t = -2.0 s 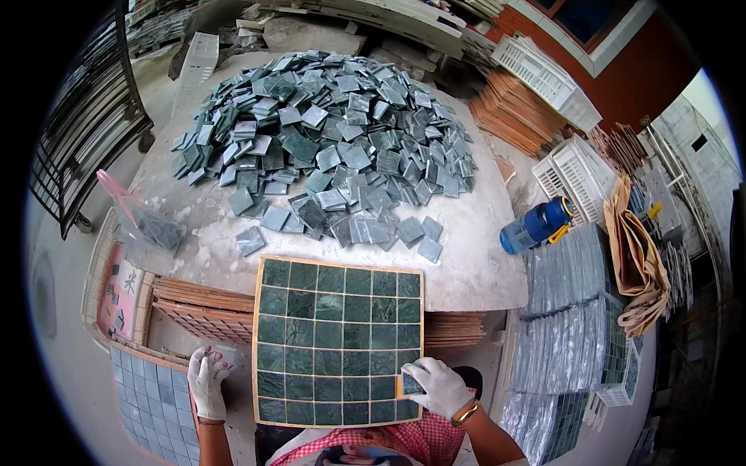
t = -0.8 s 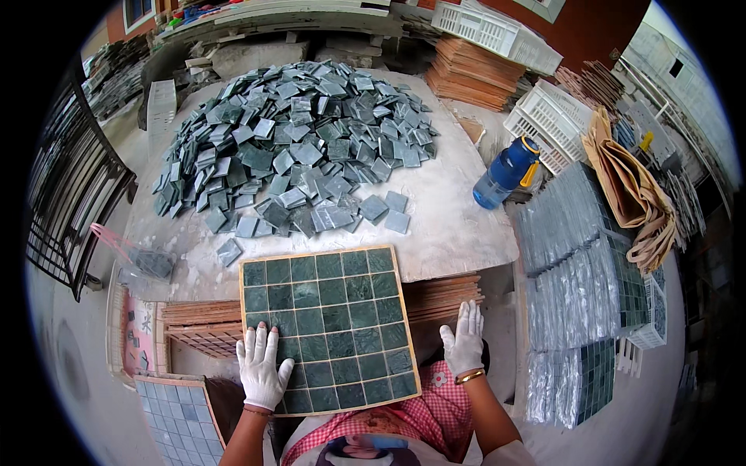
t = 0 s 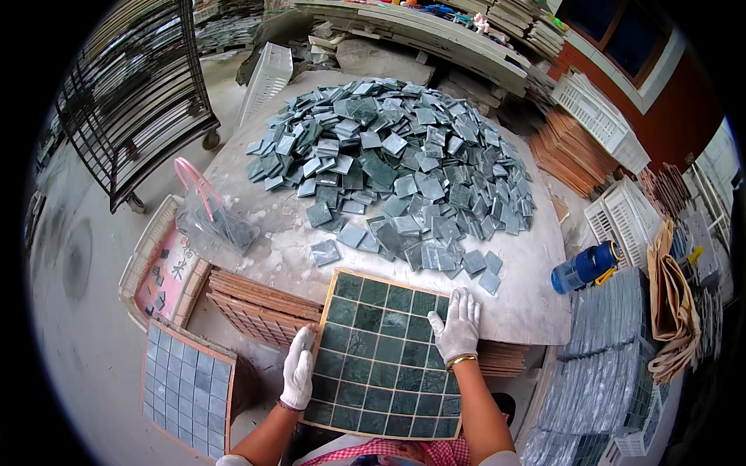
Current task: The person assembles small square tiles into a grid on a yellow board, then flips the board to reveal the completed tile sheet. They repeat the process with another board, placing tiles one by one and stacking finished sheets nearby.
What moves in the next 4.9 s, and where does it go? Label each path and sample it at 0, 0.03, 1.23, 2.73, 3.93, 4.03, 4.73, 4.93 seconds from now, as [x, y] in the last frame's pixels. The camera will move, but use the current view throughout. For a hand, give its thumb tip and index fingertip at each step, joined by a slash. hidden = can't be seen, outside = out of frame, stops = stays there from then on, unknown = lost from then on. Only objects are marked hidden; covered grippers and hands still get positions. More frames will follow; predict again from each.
yellow grid mould board: [388, 355] [386, 359] [387, 357] [387, 361] [465, 334] stops
orange backing board with black writing: hidden hidden hidden hidden [373, 364] [381, 373] [431, 347] [398, 379]
left hand: [306, 351]/[308, 326] [303, 352]/[306, 328] [287, 365]/[271, 342] [209, 311]/[210, 312] [273, 394]/[272, 380] [287, 391]/[284, 383] [269, 362]/[325, 359] [305, 392]/[296, 388]
right hand: [427, 313]/[455, 291] [420, 314]/[449, 292] [452, 411]/[464, 396] [449, 396]/[460, 380] [448, 420]/[434, 418] [453, 424]/[441, 423] [504, 395]/[494, 378] [476, 386]/[470, 388]

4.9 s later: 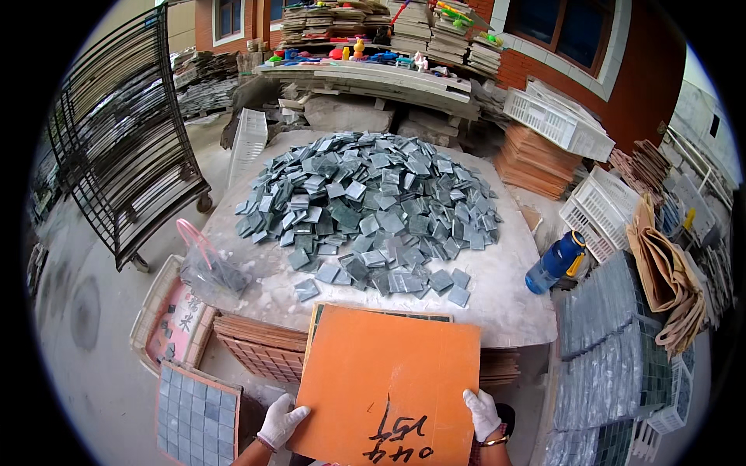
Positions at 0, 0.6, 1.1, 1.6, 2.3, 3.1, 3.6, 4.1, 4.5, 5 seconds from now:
yellow grid mould board: [382, 312] hidden hidden hidden [382, 380] [382, 384] [379, 382] [396, 379] [374, 265] [391, 226]
orange backing board with black writing: [388, 390] [381, 376] [378, 377] [382, 349] [382, 382] [381, 387] [385, 383] [389, 378] stops
left hand: [304, 408]/[299, 407] [302, 389]/[292, 390] [314, 367]/[321, 363] [312, 357]/[318, 345] [309, 372]/[318, 358] [340, 331]/[340, 316] [320, 403]/[311, 381] [247, 385]/[268, 368] [316, 267]/[311, 250] [320, 243]/[309, 227]
right hand: [467, 389]/[463, 393] [445, 367]/[460, 380] [435, 380]/[430, 381] [453, 365]/[449, 362] [451, 375]/[449, 365] [435, 335]/[438, 324] [441, 410]/[449, 397] [496, 414]/[485, 394] [452, 295]/[478, 267] [417, 266]/[435, 258]

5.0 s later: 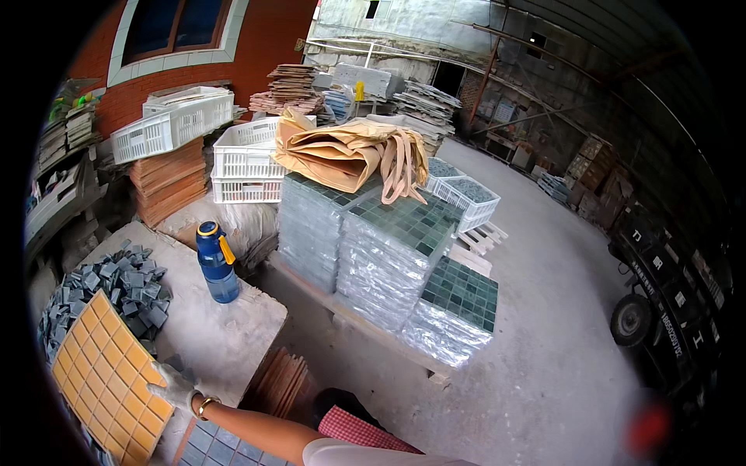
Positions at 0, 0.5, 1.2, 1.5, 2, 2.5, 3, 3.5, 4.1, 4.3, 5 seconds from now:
orange backing board with black writing: [227, 454] [227, 454] [227, 454] [227, 454] [227, 454] outside outside outside outside outside hidden
six-by-six sheet of green-grey tiles: [227, 452] [227, 452] [227, 452] [227, 452] [227, 452] outside outside outside outside outside hidden
left hand: [113, 441]/[99, 438] outside/[155, 447] outside outside outside outside outside outside outside outside unknown
right hand: [149, 387]/[153, 362] [194, 450]/[172, 420] outside outside [303, 446]/[295, 422] [314, 456]/[305, 429] [316, 441]/[320, 447] [317, 441]/[318, 443] [320, 435]/[331, 444] [314, 435]/[332, 441] outside

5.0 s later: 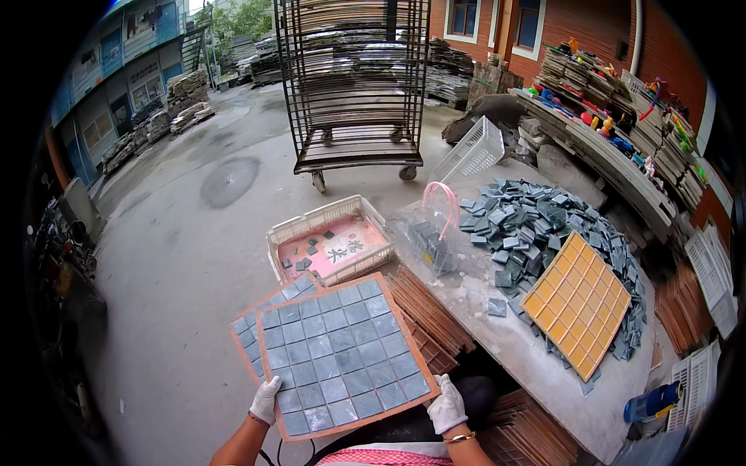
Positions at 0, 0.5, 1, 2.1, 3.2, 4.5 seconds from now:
yellow grid mould board: [577, 303] [577, 303] [577, 303] [565, 301] [490, 407] [467, 404]
orange backing board with black writing: [342, 356] [294, 347] [292, 346] [296, 325] stops
six-by-six sheet of green-grey tiles: [342, 356] [294, 346] [292, 345] [296, 324] stops
bunch of loose green-grey tiles: hidden hidden hidden [599, 319] [599, 319] [586, 300]
left hand: [277, 378]/[287, 374] [247, 377]/[256, 375] [245, 372]/[249, 393] [243, 348]/[234, 345] [444, 391]/[449, 395] [549, 290]/[546, 264]
right hand: [446, 377]/[432, 377] [375, 344]/[368, 343] [366, 344]/[361, 346] [564, 359]/[547, 356] outside [582, 332]/[608, 305]

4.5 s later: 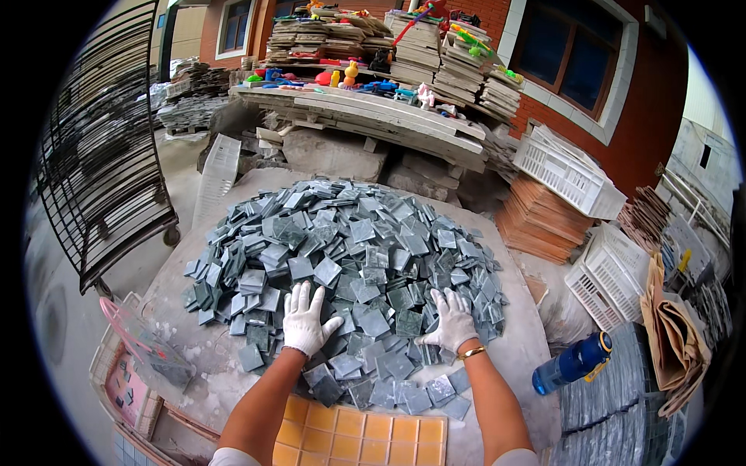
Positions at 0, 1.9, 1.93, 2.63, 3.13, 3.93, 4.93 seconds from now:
yellow grid mould board: [359, 443] [359, 443] [359, 443] [359, 443] [353, 463] outside outside
bunch of loose green-grey tiles: [375, 344] [371, 425] [369, 428] outside [352, 464] stops
left hand: [341, 319]/[320, 289] [357, 397]/[364, 377] [357, 407]/[365, 385] outside outside/[259, 465] outside outside
right hand: [419, 338]/[438, 289] [374, 390]/[371, 367] [370, 397]/[367, 374] outside outside outside outside

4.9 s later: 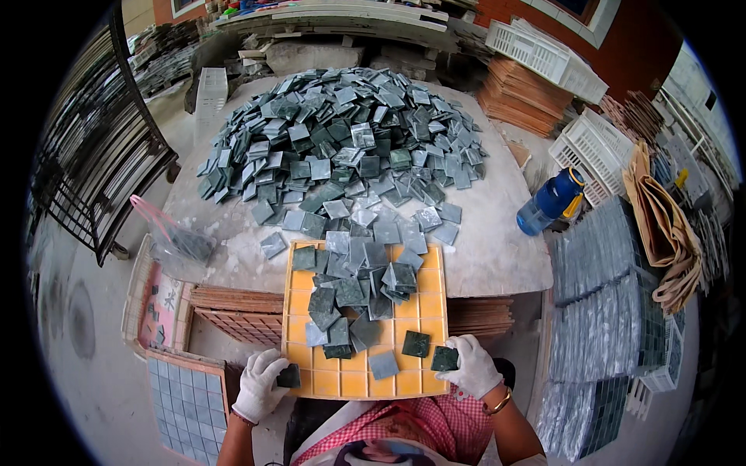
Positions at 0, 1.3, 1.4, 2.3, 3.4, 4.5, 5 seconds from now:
dark green square tile: [444, 359] [437, 377] [437, 377] [437, 377] hidden hidden hidden
dark green square tile: [416, 344] [418, 343] [420, 342] [414, 383] [415, 385] [408, 384] [408, 384]
light grey square tile: [384, 365] [384, 365] [384, 365] [340, 391] [327, 382] [328, 384] hidden
dark green square tile: [365, 331] [365, 331] [365, 331] [365, 331] [365, 331] [369, 327] [389, 347]
left hand: [285, 390]/[287, 364] [298, 397]/[299, 371] [313, 395]/[309, 366] [332, 405]/[333, 385] [322, 402]/[321, 375] [334, 398]/[330, 369] [336, 380]/[337, 365]
right hand: [438, 374]/[450, 340] [420, 359]/[425, 328] [421, 359]/[424, 328] [416, 400]/[417, 380] [418, 401]/[417, 376] [373, 345]/[390, 314] [392, 360]/[399, 331]

